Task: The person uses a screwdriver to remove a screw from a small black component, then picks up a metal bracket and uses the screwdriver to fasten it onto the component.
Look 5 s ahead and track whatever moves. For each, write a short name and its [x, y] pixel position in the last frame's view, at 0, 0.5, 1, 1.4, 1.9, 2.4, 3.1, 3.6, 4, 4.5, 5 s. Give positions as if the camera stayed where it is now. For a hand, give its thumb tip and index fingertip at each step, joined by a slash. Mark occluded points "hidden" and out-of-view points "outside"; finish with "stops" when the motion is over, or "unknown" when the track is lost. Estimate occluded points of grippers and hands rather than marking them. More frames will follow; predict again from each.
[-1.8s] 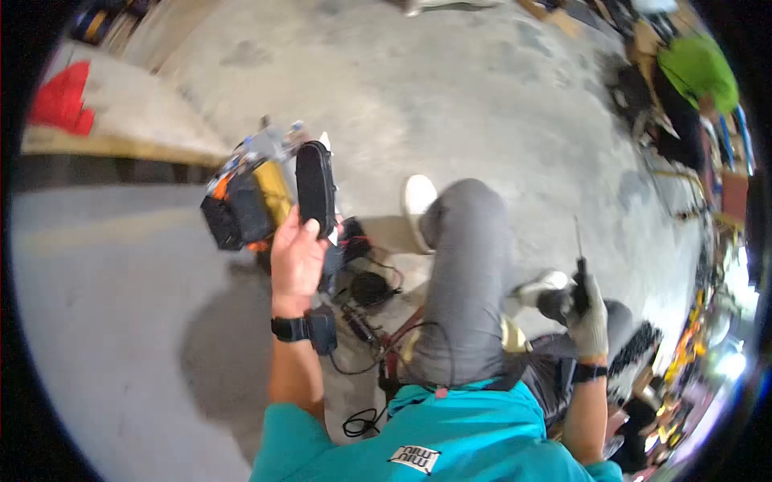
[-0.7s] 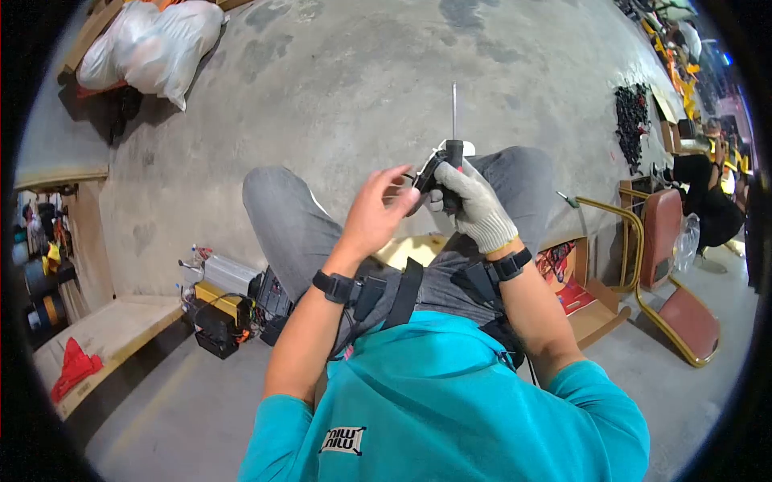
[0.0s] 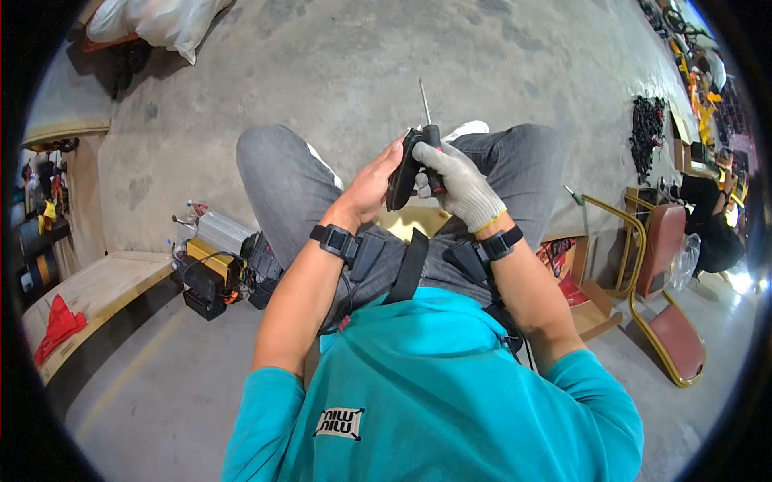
black oval component with metal bracket: [404, 170] [379, 147] [366, 144] [366, 129] [373, 141] [386, 147] [375, 149] [380, 155] [380, 148] stops
screwdriver with black and red handle: [431, 130] [455, 118] [471, 95] [469, 93] [456, 111] [464, 118] [459, 117] stops
left hand: [398, 140]/[419, 135] [360, 124]/[392, 121] [343, 123]/[376, 122] [345, 107]/[368, 100] [360, 118]/[364, 101] [381, 128]/[383, 108] [374, 132]/[367, 111] [380, 137]/[372, 116] [379, 132]/[373, 110] stops
right hand: [420, 145]/[413, 151] [469, 143]/[452, 127] [515, 99]/[503, 98] [511, 102]/[499, 96] [492, 118]/[488, 107] [503, 121]/[496, 114] [493, 117]/[486, 112] stops

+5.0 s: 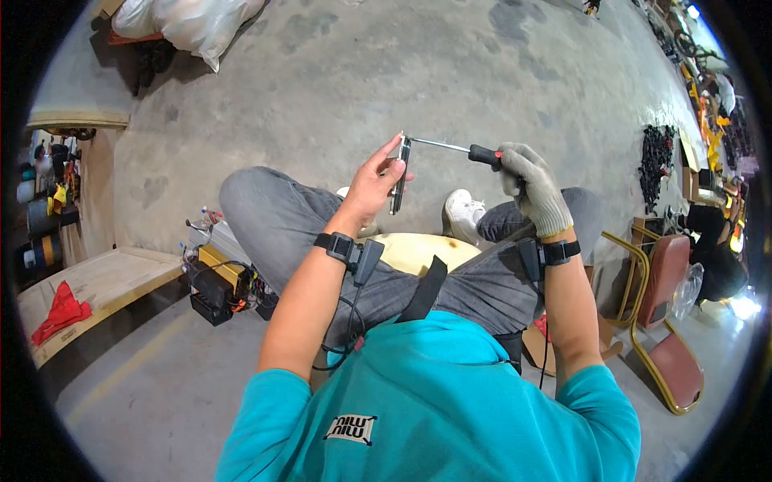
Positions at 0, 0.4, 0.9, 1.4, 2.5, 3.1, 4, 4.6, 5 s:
right hand: [509, 153]/[501, 150] [515, 156]/[506, 152] [514, 156]/[505, 154] [513, 160]/[505, 160] [512, 166]/[505, 167] [512, 166]/[502, 169] [513, 165]/[506, 170] [512, 168]/[498, 165] [516, 165]/[504, 161]

